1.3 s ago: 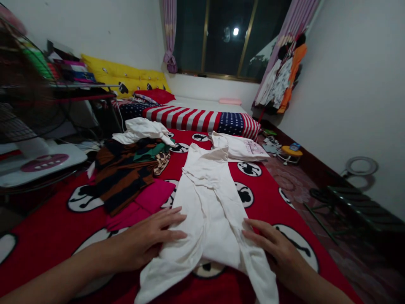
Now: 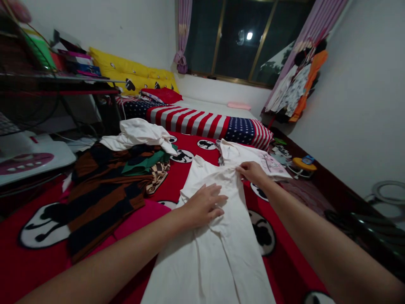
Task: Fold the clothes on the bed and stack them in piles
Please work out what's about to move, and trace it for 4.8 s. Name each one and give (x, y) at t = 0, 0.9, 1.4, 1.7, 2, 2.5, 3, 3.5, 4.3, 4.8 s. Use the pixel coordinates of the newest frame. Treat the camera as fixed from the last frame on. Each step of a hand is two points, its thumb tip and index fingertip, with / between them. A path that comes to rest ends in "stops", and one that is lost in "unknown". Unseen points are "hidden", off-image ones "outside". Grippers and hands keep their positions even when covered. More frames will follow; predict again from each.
white Popeye T-shirt: (214, 226) (213, 234) (212, 238) (212, 240) (215, 250) (215, 260) (216, 264) (219, 206) (217, 218) (223, 220)
left hand: (221, 213)/(228, 200) (218, 193)/(223, 193) (220, 222)/(221, 194) (220, 226)/(218, 188) (217, 229)/(223, 208) (166, 265)/(188, 255) outside (198, 208)/(196, 200) (202, 233)/(200, 233) (204, 229)/(184, 242)
right hand: (238, 168)/(239, 172) (250, 202)/(252, 208) (236, 193)/(237, 180) (230, 196)/(235, 181) (232, 213)/(235, 191) outside/(261, 293) outside (254, 217)/(254, 205) (203, 194)/(211, 200) (238, 175)/(240, 183)

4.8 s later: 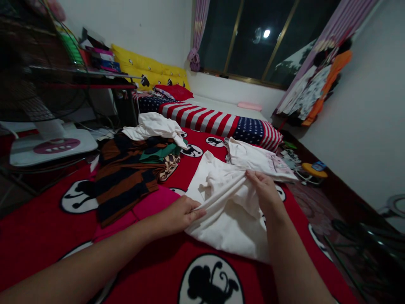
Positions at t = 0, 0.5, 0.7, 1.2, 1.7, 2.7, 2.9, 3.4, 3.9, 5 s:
white Popeye T-shirt: (228, 207) (225, 206) (221, 207) (221, 208) (220, 206) (219, 199) (223, 199) (215, 200) (218, 202) (220, 197)
left hand: (210, 213)/(192, 223) (219, 165)/(231, 182) (226, 185)/(229, 183) (230, 186)/(231, 173) (246, 174)/(250, 162) (243, 150)/(240, 141) (243, 157)/(245, 142) (203, 169)/(199, 163) (203, 168)/(199, 165) (192, 217)/(198, 193)
right hand: (245, 169)/(246, 177) (243, 172)/(244, 159) (233, 173)/(237, 155) (263, 182)/(266, 190) (264, 174)/(263, 184) (247, 201)/(249, 203) (248, 192)/(248, 194) (244, 184)/(246, 172) (247, 186)/(246, 177) (249, 186)/(251, 180)

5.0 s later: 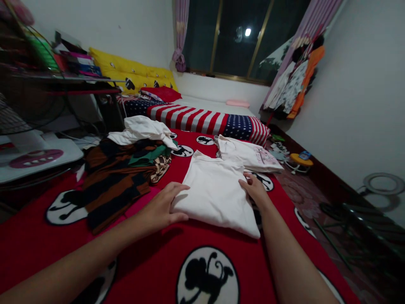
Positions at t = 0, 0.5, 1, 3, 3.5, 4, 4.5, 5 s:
white Popeye T-shirt: (214, 193) (219, 186) (212, 222) hidden (257, 120) (248, 150) stops
left hand: (185, 214)/(190, 190) (178, 206)/(191, 205) (164, 257)/(168, 252) (179, 170)/(181, 165) (181, 173)/(183, 167) (183, 175)/(184, 168) (183, 176)/(187, 172) (182, 177)/(187, 175)
right hand: (239, 179)/(241, 173) (247, 223)/(237, 215) (239, 288)/(233, 279) unknown

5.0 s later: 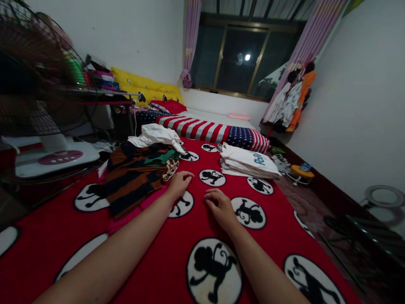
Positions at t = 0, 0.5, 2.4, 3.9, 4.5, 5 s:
white T-shirt with blue lettering and numbers: (156, 135) (156, 135) (175, 106) (208, 175) stops
left hand: (190, 177)/(194, 177) (189, 177)/(194, 177) (168, 103)/(166, 104) (201, 190)/(200, 189) (196, 193)/(195, 192) (200, 192)/(199, 195)
right hand: (208, 199)/(202, 199) (208, 197)/(203, 198) (214, 189)/(213, 187) (225, 188)/(229, 180) stops

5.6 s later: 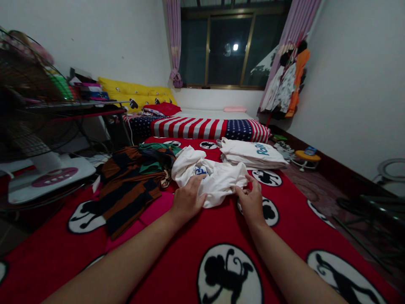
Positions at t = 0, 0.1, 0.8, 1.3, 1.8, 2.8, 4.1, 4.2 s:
white T-shirt with blue lettering and numbers: (208, 176) (208, 176) (207, 180) (204, 194) (205, 200) (234, 192) (210, 180) (198, 171)
left hand: (205, 193)/(205, 178) (205, 194)/(205, 177) (217, 218)/(220, 220) (197, 188)/(201, 167) (199, 188)/(200, 177) (196, 190)/(195, 176) (177, 164)/(179, 165) (161, 152)/(161, 152)
right hand: (236, 185)/(244, 176) (238, 185)/(246, 174) (234, 186)/(231, 179) (207, 242)/(194, 228) (226, 193)/(225, 179) (304, 186)/(309, 189) (267, 179)/(269, 173) (266, 178)/(268, 173)

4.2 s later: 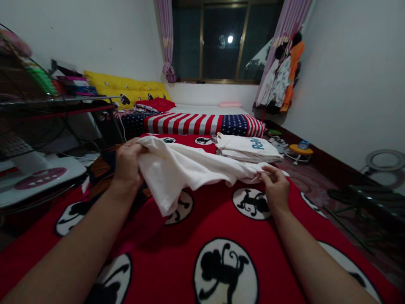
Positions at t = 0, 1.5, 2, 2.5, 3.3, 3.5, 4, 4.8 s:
white T-shirt with blue lettering and numbers: (193, 167) (205, 185) (192, 183) (191, 183) (190, 179) stops
right hand: (261, 172)/(263, 167) (282, 167)/(279, 175) (257, 171)/(255, 167) (238, 180)/(240, 170) (207, 218)/(204, 195) (210, 213)/(204, 195) stops

